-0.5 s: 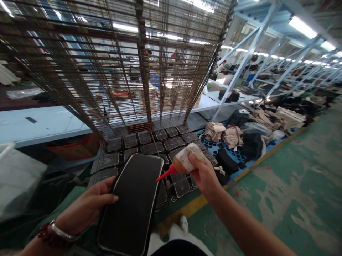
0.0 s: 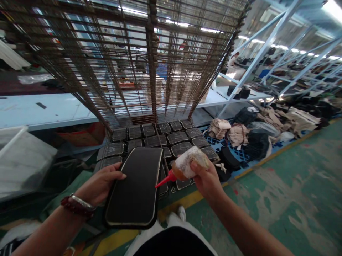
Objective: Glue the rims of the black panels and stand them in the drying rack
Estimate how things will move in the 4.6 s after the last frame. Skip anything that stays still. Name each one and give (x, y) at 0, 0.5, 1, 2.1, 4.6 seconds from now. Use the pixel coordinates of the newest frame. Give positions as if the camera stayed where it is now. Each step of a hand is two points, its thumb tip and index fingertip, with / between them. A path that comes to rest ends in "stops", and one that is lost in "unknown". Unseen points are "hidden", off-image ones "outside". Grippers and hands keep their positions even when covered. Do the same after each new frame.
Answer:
glue bottle with red nozzle: (188, 164) (186, 174) (182, 147) (186, 163) hidden
black rounded rectangular panel: (136, 185) (131, 179) (157, 178) (148, 167) hidden
left hand: (131, 178)/(135, 167) (124, 174)/(126, 165) (149, 177)/(151, 166) (140, 166)/(141, 158) unknown
right hand: (193, 162)/(194, 152) (191, 173)/(194, 159) (187, 143)/(190, 139) (190, 158)/(189, 158) unknown

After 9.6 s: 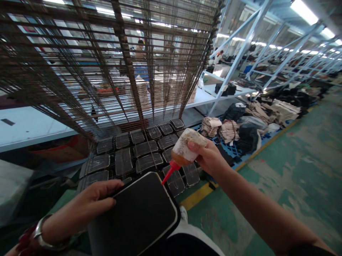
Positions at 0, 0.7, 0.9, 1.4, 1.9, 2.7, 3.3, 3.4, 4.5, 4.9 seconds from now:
glue bottle with red nozzle: (186, 148) (194, 155) (195, 152) (190, 149) (185, 162) (179, 177) (184, 163) (184, 162) (180, 161) (166, 184)
black rounded rectangular panel: (135, 217) (127, 207) (129, 200) (133, 195) (132, 196) (122, 190) (125, 185) (124, 184) (125, 184) (120, 180)
left hand: (121, 203)/(131, 199) (115, 195)/(119, 181) (118, 193)/(120, 180) (124, 188)/(126, 178) (126, 187)/(127, 175) (110, 181)/(111, 174) (110, 193)/(113, 179) (111, 193)/(113, 180) (112, 196)/(110, 187) (111, 194)/(109, 186)
right hand: (189, 144)/(187, 140) (198, 150)/(195, 146) (199, 146)/(197, 143) (194, 144)/(193, 143) (188, 158)/(189, 155) (182, 173)/(183, 165) (187, 159)/(188, 157) (186, 158)/(188, 157) (184, 158)/(188, 152) (170, 177)/(169, 176)

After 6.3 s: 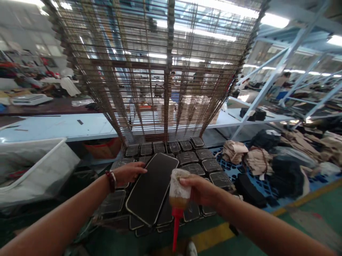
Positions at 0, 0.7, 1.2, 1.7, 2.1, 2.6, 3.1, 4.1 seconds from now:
glue bottle with red nozzle: (180, 190) (209, 152) (208, 156) (204, 163) (197, 173) (188, 187) (177, 197) (162, 173)
black rounded rectangular panel: (152, 187) (153, 194) (154, 192) (152, 196) (148, 199) (140, 200) (128, 195) (124, 203)
left hand: (148, 173)/(151, 167) (141, 195)/(149, 177) (146, 193)/(150, 180) (147, 190)/(151, 180) (145, 190)/(148, 180) (138, 189)/(142, 181) (124, 185)/(127, 178) (118, 197)/(124, 186)
right hand: (180, 182)/(174, 180) (213, 148)/(211, 145) (212, 151)/(210, 150) (207, 158)/(206, 157) (200, 169)/(200, 166) (190, 186)/(194, 174) (178, 198)/(184, 184) (161, 172)/(170, 165)

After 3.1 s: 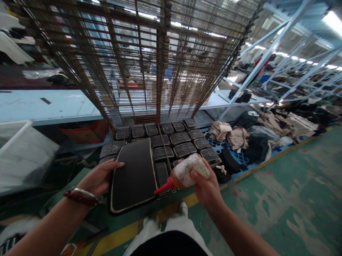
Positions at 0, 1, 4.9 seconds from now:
glue bottle with red nozzle: (188, 172) (170, 151) hidden
black rounded rectangular panel: (134, 175) (134, 183) hidden
left hand: (126, 167)/(129, 160) (123, 178)/(127, 168) unknown
right hand: (191, 173)/(193, 160) (170, 150)/(177, 144) unknown

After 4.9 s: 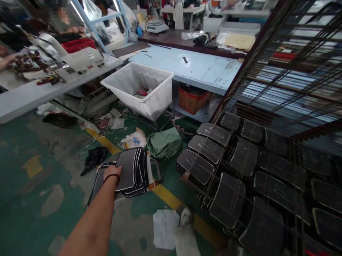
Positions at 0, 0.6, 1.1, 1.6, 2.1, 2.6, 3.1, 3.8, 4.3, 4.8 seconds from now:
black rounded rectangular panel: hidden (121, 170) (203, 199) hidden hidden hidden hidden hidden hidden hidden

